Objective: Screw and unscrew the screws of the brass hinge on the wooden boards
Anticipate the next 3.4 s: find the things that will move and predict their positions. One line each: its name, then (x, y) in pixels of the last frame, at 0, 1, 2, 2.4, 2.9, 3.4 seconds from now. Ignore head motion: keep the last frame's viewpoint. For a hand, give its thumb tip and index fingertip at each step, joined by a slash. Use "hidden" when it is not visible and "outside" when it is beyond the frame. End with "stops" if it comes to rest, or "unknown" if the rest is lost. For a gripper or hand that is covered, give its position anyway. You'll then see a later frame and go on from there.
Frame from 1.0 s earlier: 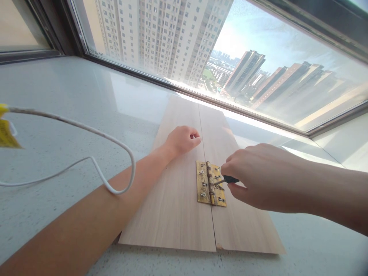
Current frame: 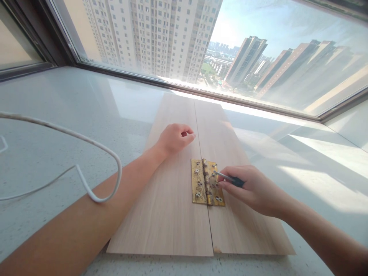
black-handled screwdriver: (231, 179) (252, 177) (258, 184) (258, 186) (252, 182) (245, 178)
small metal screw: (216, 184) (236, 180) (223, 184) stops
left hand: (194, 135)/(192, 140) (235, 180)/(232, 179) (221, 185)/(220, 188) stops
right hand: (221, 182)/(226, 189) (236, 177)/(229, 179) (245, 177)/(236, 180) (255, 173)/(242, 187) (245, 181)/(250, 193) (244, 175)/(258, 188)

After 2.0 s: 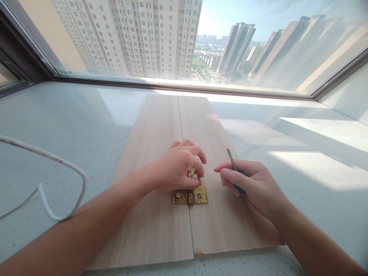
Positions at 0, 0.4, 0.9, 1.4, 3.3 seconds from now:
black-handled screwdriver: (236, 175) (235, 177) (229, 174) (221, 171) hidden
left hand: (200, 181)/(200, 184) (200, 181)/(200, 183) (200, 181)/(201, 183) (199, 180)/(201, 183) (207, 181)/(210, 178)
right hand: (222, 170)/(216, 174) (230, 164)/(221, 180) (221, 174)/(229, 185) (218, 167)/(234, 180) unknown

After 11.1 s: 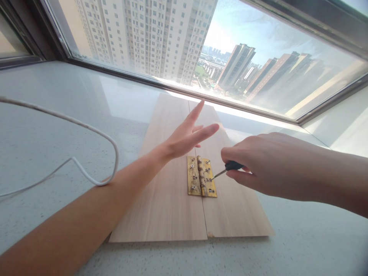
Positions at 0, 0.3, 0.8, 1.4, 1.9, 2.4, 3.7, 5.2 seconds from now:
left hand: (218, 130)/(214, 108) (216, 134)/(215, 123) (227, 182)/(224, 178) (224, 177)/(223, 178) stops
right hand: (236, 168)/(245, 173) (236, 169)/(246, 174) (229, 169)/(242, 174) (228, 170)/(239, 172) (231, 172)/(236, 173) (233, 172)/(233, 173) (231, 171)/(236, 173) (234, 171)/(242, 174)

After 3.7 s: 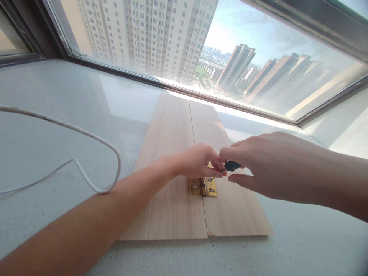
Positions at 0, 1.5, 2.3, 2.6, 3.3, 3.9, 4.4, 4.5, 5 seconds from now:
black-handled screwdriver: (228, 167) (230, 169) (232, 170) (232, 168) (227, 168) (218, 175) (229, 170) (220, 177) (230, 170)
right hand: (232, 171)/(237, 172) (235, 171)/(242, 174) (235, 174)/(247, 176) (232, 171)/(248, 175) (229, 169)/(245, 175) (218, 167)/(240, 173) (232, 168)/(241, 175) (224, 171)/(241, 176) (249, 174)/(230, 175)

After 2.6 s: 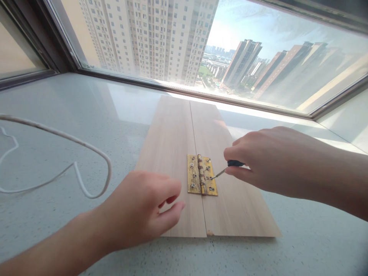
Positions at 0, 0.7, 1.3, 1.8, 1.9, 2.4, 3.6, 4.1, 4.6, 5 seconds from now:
black-handled screwdriver: (229, 166) (225, 165) (215, 173) (226, 168) (218, 174) (226, 167) (226, 159) (228, 165) (244, 171) (241, 176)
small metal screw: (211, 179) (208, 178) (205, 179) (206, 179) (206, 179) (204, 178) (205, 179) (212, 178) (221, 184) (221, 177)
left hand: (177, 197)/(160, 204) (173, 170)/(160, 174) (171, 170)/(158, 175) (171, 170)/(158, 176) (171, 171)/(158, 177) (171, 171)/(158, 176) (172, 172)/(159, 176) stops
right hand: (230, 168)/(246, 172) (227, 166)/(243, 172) (215, 165)/(237, 170) (229, 165)/(239, 172) (222, 168)/(239, 174) (245, 170)/(226, 172) (220, 151)/(217, 150) (234, 155)/(228, 153) (230, 175)/(230, 175) (226, 178)/(229, 184)

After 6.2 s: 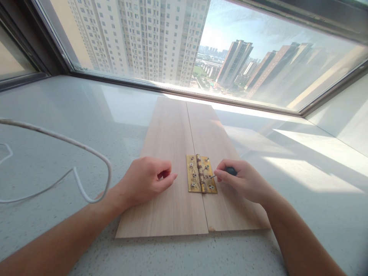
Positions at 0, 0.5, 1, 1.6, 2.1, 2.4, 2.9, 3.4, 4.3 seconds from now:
left hand: (174, 174)/(161, 180) (174, 174)/(160, 180) (174, 174)/(160, 181) (174, 175)/(160, 181) (174, 175)/(160, 181) (174, 175)/(160, 181) (174, 175)/(161, 181) (182, 173)/(174, 176) (214, 174)/(217, 174)

